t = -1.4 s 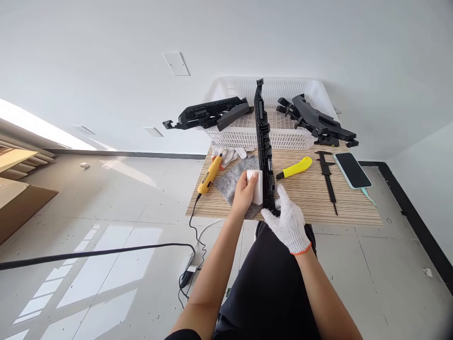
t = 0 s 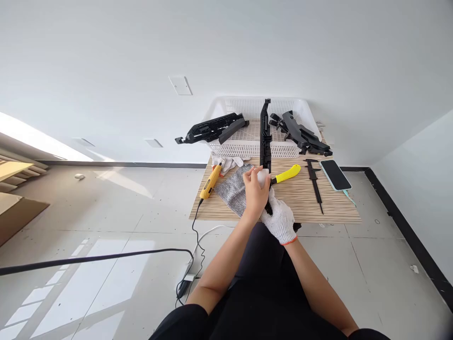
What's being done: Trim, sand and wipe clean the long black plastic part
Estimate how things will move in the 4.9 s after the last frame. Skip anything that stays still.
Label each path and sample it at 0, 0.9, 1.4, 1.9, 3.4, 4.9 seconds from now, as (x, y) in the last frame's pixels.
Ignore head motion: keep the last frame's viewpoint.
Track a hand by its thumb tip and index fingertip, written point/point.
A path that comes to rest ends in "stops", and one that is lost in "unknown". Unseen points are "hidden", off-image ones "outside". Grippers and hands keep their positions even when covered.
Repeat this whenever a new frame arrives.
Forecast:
long black plastic part: (265, 159) (263, 158) (268, 156) (270, 157) (275, 166) (282, 164)
white and grey sanding block: (263, 178) (242, 176) (262, 174) (265, 171) (276, 184) (277, 178)
left hand: (268, 175)/(262, 168) (248, 168)/(241, 165) (271, 174)/(254, 160) (274, 174)/(269, 158) (280, 180)/(276, 168) (282, 187)/(281, 173)
right hand: (262, 207)/(270, 187) (264, 204)/(273, 185) (264, 204)/(274, 185) (264, 206)/(273, 185) (266, 206)/(268, 189) (270, 201)/(272, 185)

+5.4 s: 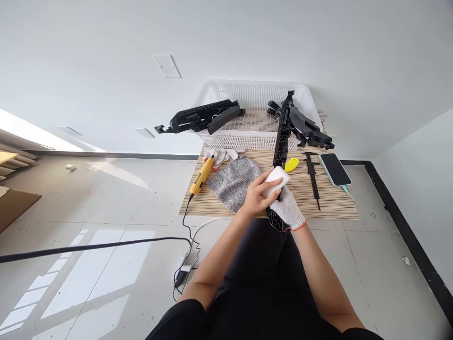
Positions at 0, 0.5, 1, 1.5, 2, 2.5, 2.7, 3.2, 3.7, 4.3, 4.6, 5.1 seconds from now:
long black plastic part: (280, 159) (279, 162) (273, 165) (271, 172) (261, 176) (258, 179) (257, 179) (263, 175) (259, 178) (264, 173) (262, 176) (264, 177)
white and grey sanding block: (277, 180) (266, 170) (253, 157) (265, 152) (251, 161) (250, 171) (246, 168) (257, 160) (254, 162) (234, 163) (256, 165) (269, 160)
left hand: (275, 189)/(277, 178) (270, 175)/(269, 164) (262, 167)/(261, 156) (263, 165)/(266, 152) (249, 174)/(254, 161) (249, 182)/(256, 169) (244, 181)/(251, 169) (256, 170)/(265, 159) (251, 172)/(263, 164) (231, 175)/(243, 166) (252, 174)/(265, 168) (266, 169)/(277, 169)
right hand: (265, 196)/(267, 180) (265, 196)/(267, 184) (265, 205)/(267, 197) (267, 215)/(270, 209) (264, 216)/(265, 210) (261, 217)/(260, 209) (261, 216)/(260, 210) (260, 213)/(263, 208) (263, 216)/(264, 208) (263, 215)/(264, 206) (261, 216)/(262, 205) (261, 215)/(262, 201)

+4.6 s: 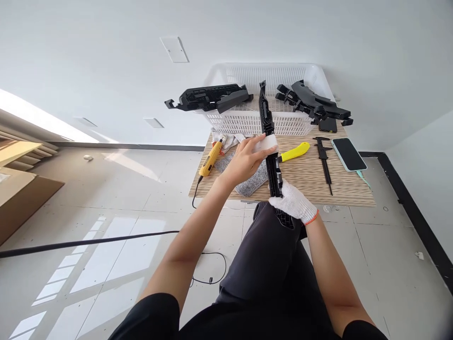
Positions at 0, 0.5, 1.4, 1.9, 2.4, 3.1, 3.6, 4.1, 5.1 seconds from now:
white and grey sanding block: (267, 145) (281, 140) (287, 143) (283, 142) (294, 146) (280, 155) (284, 149) stops
left hand: (262, 155)/(276, 149) (277, 150)/(289, 150) (291, 151)/(292, 155) (283, 153)/(285, 153) (286, 160)/(294, 151) (284, 171)/(276, 164) (278, 171)/(274, 159) (278, 171)/(274, 159) (275, 178)/(278, 174)
right hand: (271, 198)/(272, 188) (271, 198)/(272, 185) (274, 186)/(274, 181) (278, 181)/(274, 174) (296, 141)/(287, 144) (288, 152)/(291, 160) (289, 151)/(290, 159) unknown

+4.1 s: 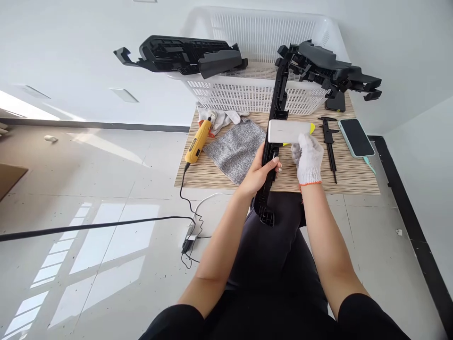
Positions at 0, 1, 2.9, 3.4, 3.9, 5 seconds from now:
long black plastic part: (273, 142) (271, 141) (275, 148) (273, 148) (274, 148) (257, 169)
white and grey sanding block: (289, 132) (291, 132) (286, 139) (289, 142) (318, 132) (267, 111)
left hand: (280, 158)/(275, 143) (278, 167)/(280, 162) (277, 169)/(280, 167) (277, 170)/(280, 168) (277, 170)/(280, 168) (252, 144)/(271, 152)

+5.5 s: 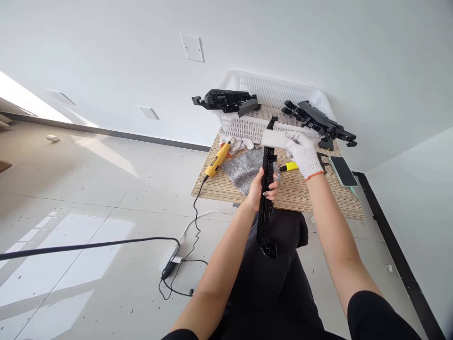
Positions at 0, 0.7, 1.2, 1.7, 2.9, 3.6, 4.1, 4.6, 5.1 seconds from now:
white and grey sanding block: (276, 140) (276, 140) (281, 139) (277, 139) (277, 140) (269, 143) (269, 151) (271, 146) (279, 131)
right hand: (283, 141)/(282, 139) (281, 140)/(281, 139) (283, 146)/(284, 133) (280, 136)/(286, 143) (284, 138)/(285, 149) (276, 139)/(280, 146) (279, 141)/(279, 144) (279, 140)/(283, 141) (284, 137)/(288, 129)

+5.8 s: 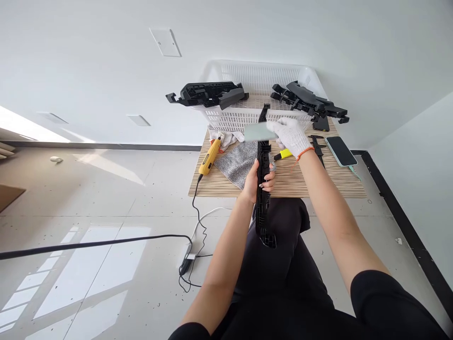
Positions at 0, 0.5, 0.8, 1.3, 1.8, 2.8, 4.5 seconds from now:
long black plastic part: (263, 175) (264, 175) (264, 175) (264, 177) (264, 177) (263, 188) (263, 187)
white and grey sanding block: (260, 131) (258, 137) (262, 131) (270, 124) (275, 118) (271, 129) hidden
right hand: (264, 125)/(275, 131) (267, 125)/(277, 133) (268, 123)/(278, 132) (271, 122)/(281, 133) (284, 118)/(286, 127) (279, 129)/(283, 128) unknown

